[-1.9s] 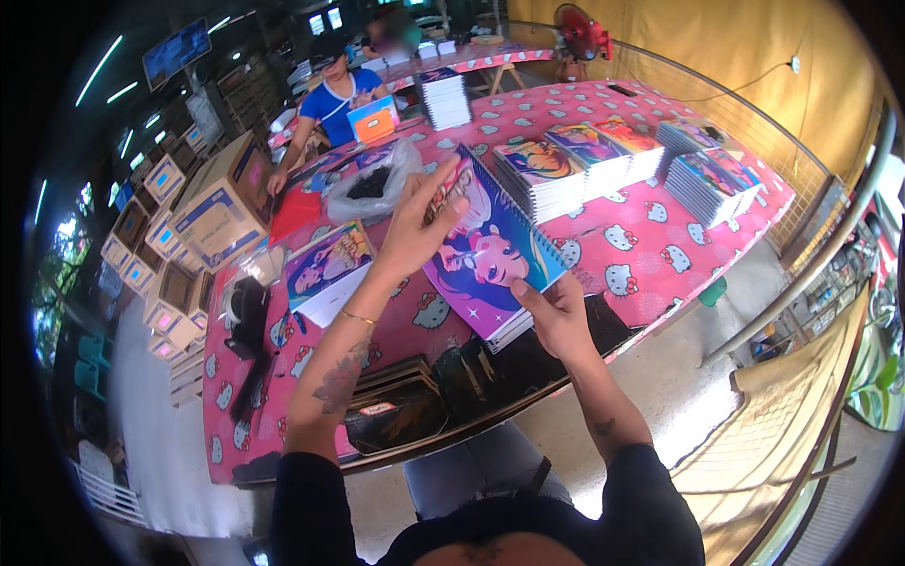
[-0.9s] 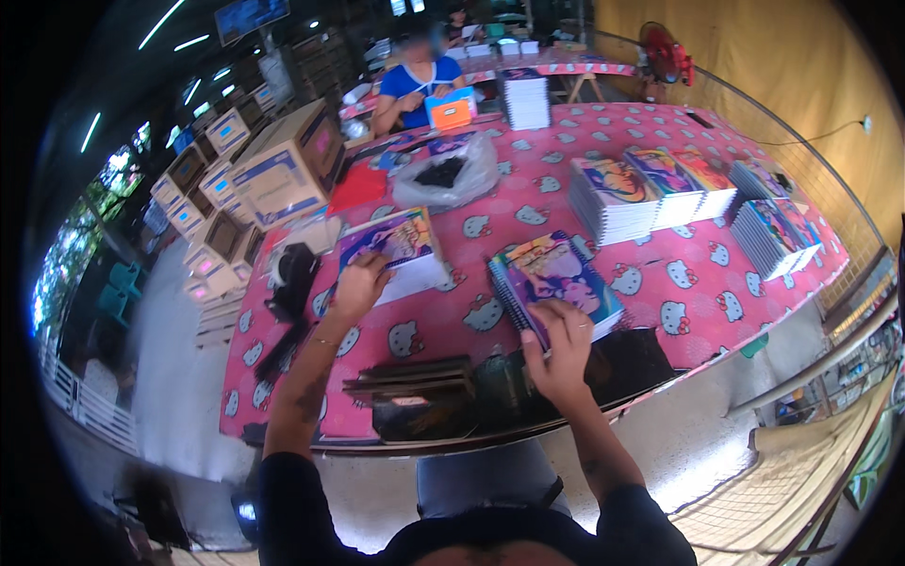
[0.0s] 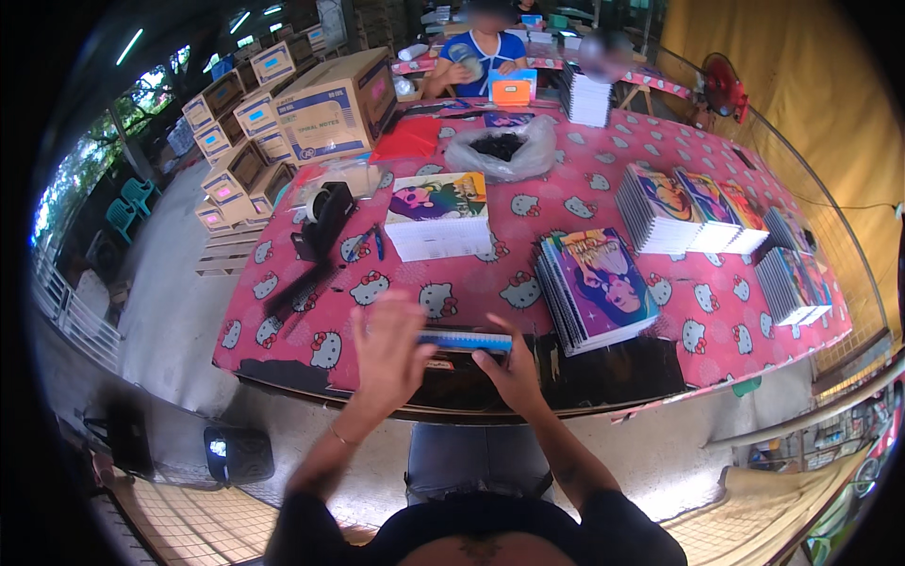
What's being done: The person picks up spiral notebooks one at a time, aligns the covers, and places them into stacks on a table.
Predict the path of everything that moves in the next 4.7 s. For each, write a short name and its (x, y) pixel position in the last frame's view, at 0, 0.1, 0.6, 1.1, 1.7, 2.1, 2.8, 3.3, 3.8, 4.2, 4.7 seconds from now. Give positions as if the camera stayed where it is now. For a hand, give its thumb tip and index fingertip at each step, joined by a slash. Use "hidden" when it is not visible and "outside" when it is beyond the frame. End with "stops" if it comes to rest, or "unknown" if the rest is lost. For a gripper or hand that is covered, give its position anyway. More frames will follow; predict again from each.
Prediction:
purple illustrated notebook: (455, 344) (433, 341) (460, 334) (460, 336) (456, 335) (458, 335) (466, 331) (463, 338) (466, 337) (442, 339) (450, 336)
black spiral coil: hidden hidden hidden (377, 337) (379, 335) (380, 335) (399, 328) (392, 331) (385, 331) (385, 335) (387, 327)
left hand: (428, 338)/(413, 309) (376, 339)/(382, 325) (327, 288)/(322, 281) (394, 343)/(389, 331) (388, 333)/(387, 336) (388, 332)/(381, 341) (415, 339)/(404, 317) (406, 332)/(398, 327) (445, 373)/(416, 328) (442, 347)/(405, 297) (439, 331)/(406, 280)
right hand: (473, 356)/(489, 317) (468, 358)/(484, 320) (508, 335)/(523, 301) (416, 329)/(417, 323) (415, 329)/(415, 323) (415, 333)/(413, 327) (433, 333)/(437, 327) (432, 333)/(438, 329) (434, 330)/(435, 325) (465, 335)/(455, 319) (450, 337)/(443, 322)

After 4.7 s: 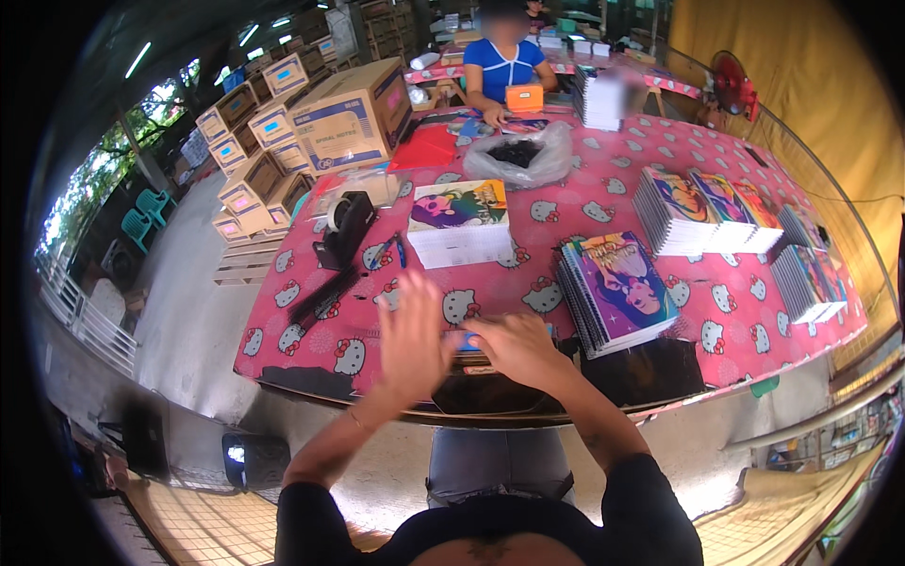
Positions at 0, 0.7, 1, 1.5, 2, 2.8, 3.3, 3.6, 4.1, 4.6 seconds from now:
purple illustrated notebook: (474, 341) (486, 340) (478, 339) (473, 338) (464, 341) (513, 305) (616, 280) (625, 282) (622, 272) (623, 269)
black spiral coil: (410, 334) (431, 337) (433, 332) (452, 329) (447, 334) hidden hidden hidden hidden hidden
left hand: (461, 337)/(429, 287) (486, 371)/(474, 320) (488, 356)/(468, 296) (507, 340)/(489, 285) (512, 347)/(508, 316) (464, 290)/(476, 267) (576, 309)/(606, 303) (613, 291)/(578, 256) (603, 274)/(568, 287) (608, 276)/(570, 290)
right hand: (473, 342)/(466, 328) (514, 340)/(518, 322) (506, 343)/(507, 325) (508, 350)/(509, 343) (520, 347)/(517, 333) (594, 322)/(608, 283) (648, 328)/(668, 293) (688, 272)/(675, 265) (646, 257)/(636, 260) (648, 258)/(635, 266)

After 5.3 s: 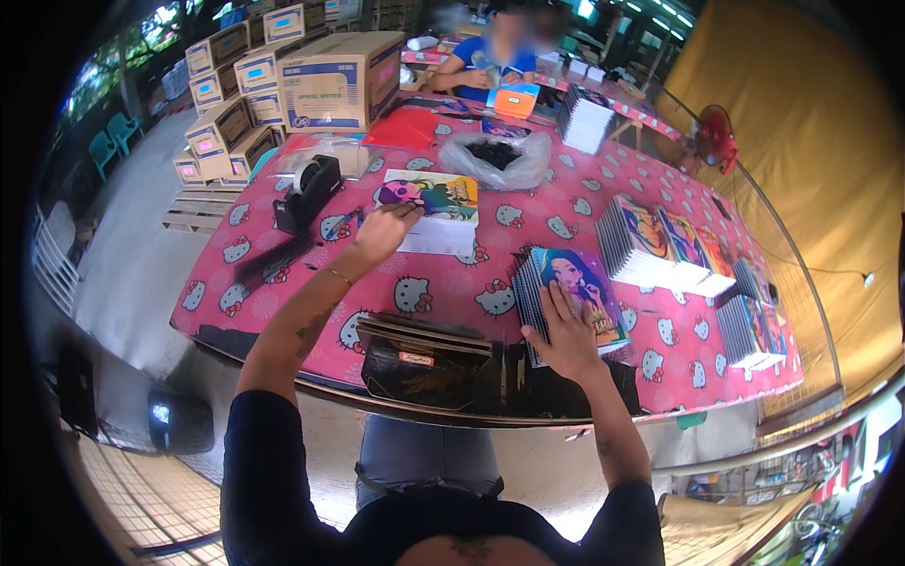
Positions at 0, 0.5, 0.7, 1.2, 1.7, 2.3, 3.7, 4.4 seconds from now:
yellow and green illustrated notebook: (430, 195) (473, 315) (466, 320) (425, 329) (426, 321) (439, 324) (424, 328) (426, 326)
black spiral coil: hidden hidden hidden hidden hidden (325, 284) (353, 315) (378, 312)
left hand: (408, 224)/(416, 211) (442, 288)/(455, 275) (433, 302)/(452, 285) (346, 315)/(343, 292) (281, 243)/(279, 234) (347, 287)/(347, 272) (406, 371)/(377, 321) (419, 360)/(412, 297)
right hand: (523, 333)/(548, 287) (494, 342)/(501, 320) (480, 348)/(488, 327) (453, 351)/(483, 312) (575, 337)/(581, 324) (386, 316)/(390, 306) (433, 334)/(422, 316) (440, 334)/(432, 311)

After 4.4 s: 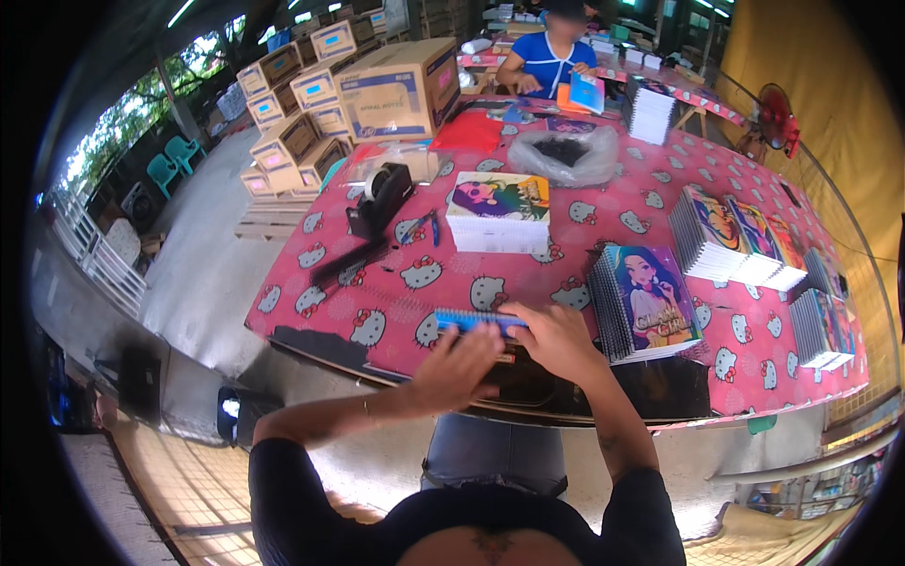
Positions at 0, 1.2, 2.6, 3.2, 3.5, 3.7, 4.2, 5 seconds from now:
yellow and green illustrated notebook: (498, 324) (495, 324) (648, 260) (662, 291) (656, 288) (656, 286) (662, 294) (662, 294)
yellow and green illustrated notebook: (499, 195) (499, 195) (499, 195) (499, 195) (499, 194) (499, 196) (536, 306) (493, 328)
black spiral coil: (450, 311) (484, 313) hidden hidden hidden hidden hidden hidden
left hand: (491, 357)/(483, 295) (533, 366)/(539, 311) (666, 236)/(683, 189) (619, 221)/(614, 199) (482, 220)/(482, 204) (474, 219)/(479, 206) (498, 280)/(522, 260) (464, 347)/(465, 311)
right hand: (512, 332)/(504, 309) (539, 345)/(538, 334) (662, 334)/(675, 271) (623, 338)/(639, 308) (622, 337)/(632, 309) (605, 345)/(619, 307) (556, 339)/(561, 321) (528, 349)/(554, 311)

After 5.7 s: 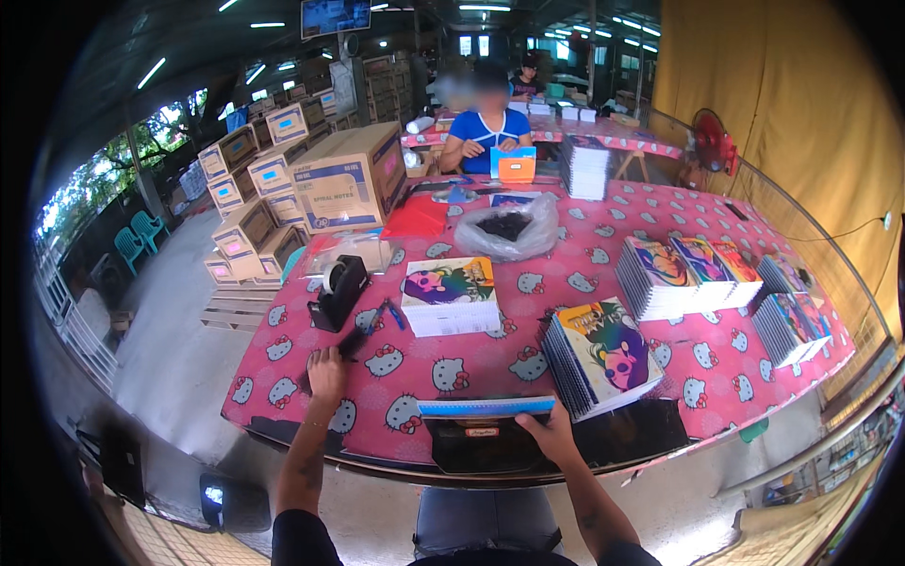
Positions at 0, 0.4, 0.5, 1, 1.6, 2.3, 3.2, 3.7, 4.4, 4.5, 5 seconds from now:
yellow and green illustrated notebook: (485, 409) (495, 407) (490, 405) (487, 404) (486, 404) (485, 403) (487, 405) (479, 406) (474, 407) (472, 408) (458, 409)
black spiral coil: hidden (349, 363) (356, 377) (372, 409) (376, 402) (393, 403) (405, 400) (410, 396) (422, 395) (425, 399) (417, 401)
left hand: (336, 358)/(332, 348) (363, 367)/(358, 346) (383, 384)/(377, 363) (400, 411)/(400, 398) (402, 407)/(403, 395) (444, 435)/(407, 396) (447, 419)/(411, 376) (457, 418)/(435, 374) (475, 446)/(462, 397) (472, 433)/(453, 385) (483, 437)/(476, 380)
right hand: (514, 417)/(523, 398) (437, 418)/(435, 395) (427, 411)/(425, 395) (420, 406)/(422, 399) (420, 406)/(425, 401) (440, 411)/(439, 403) (463, 415)/(457, 395) (473, 413)/(467, 399) (496, 415)/(497, 403) (491, 415)/(493, 402) (488, 418)/(483, 406)

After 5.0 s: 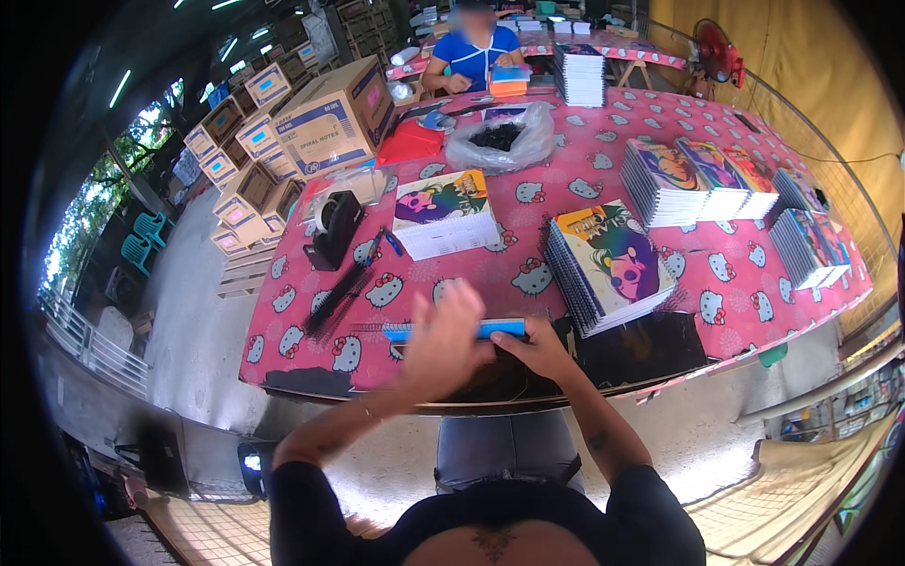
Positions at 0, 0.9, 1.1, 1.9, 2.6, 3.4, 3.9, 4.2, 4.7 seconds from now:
yellow and green illustrated notebook: (458, 330) (452, 328) (448, 330) (617, 245) (608, 254) stops
yellow and green illustrated notebook: (441, 197) (441, 197) (441, 197) (441, 197) (437, 198) (453, 333) (455, 328) (468, 326) (466, 327)
black spiral coil: (417, 325) (438, 320) (437, 322) hidden hidden hidden hidden hidden hidden
black spiral coil: hidden hidden hidden hidden hidden hidden hidden (335, 324) (373, 335)
left hand: (490, 358)/(475, 297) (509, 369)/(497, 319) (497, 330)/(492, 313) (571, 270)/(597, 261) (425, 229)/(426, 218) (440, 336)/(433, 303) (358, 286)/(356, 282) (377, 313)/(375, 300) (395, 328)/(393, 328)
right hand: (493, 337)/(488, 324) (492, 338)/(492, 326) (516, 328)/(511, 318) (653, 293)/(669, 262) (676, 309)/(686, 285) (500, 341)/(511, 305) (511, 330)/(524, 291) (423, 332)/(420, 318) (418, 328)/(423, 324)

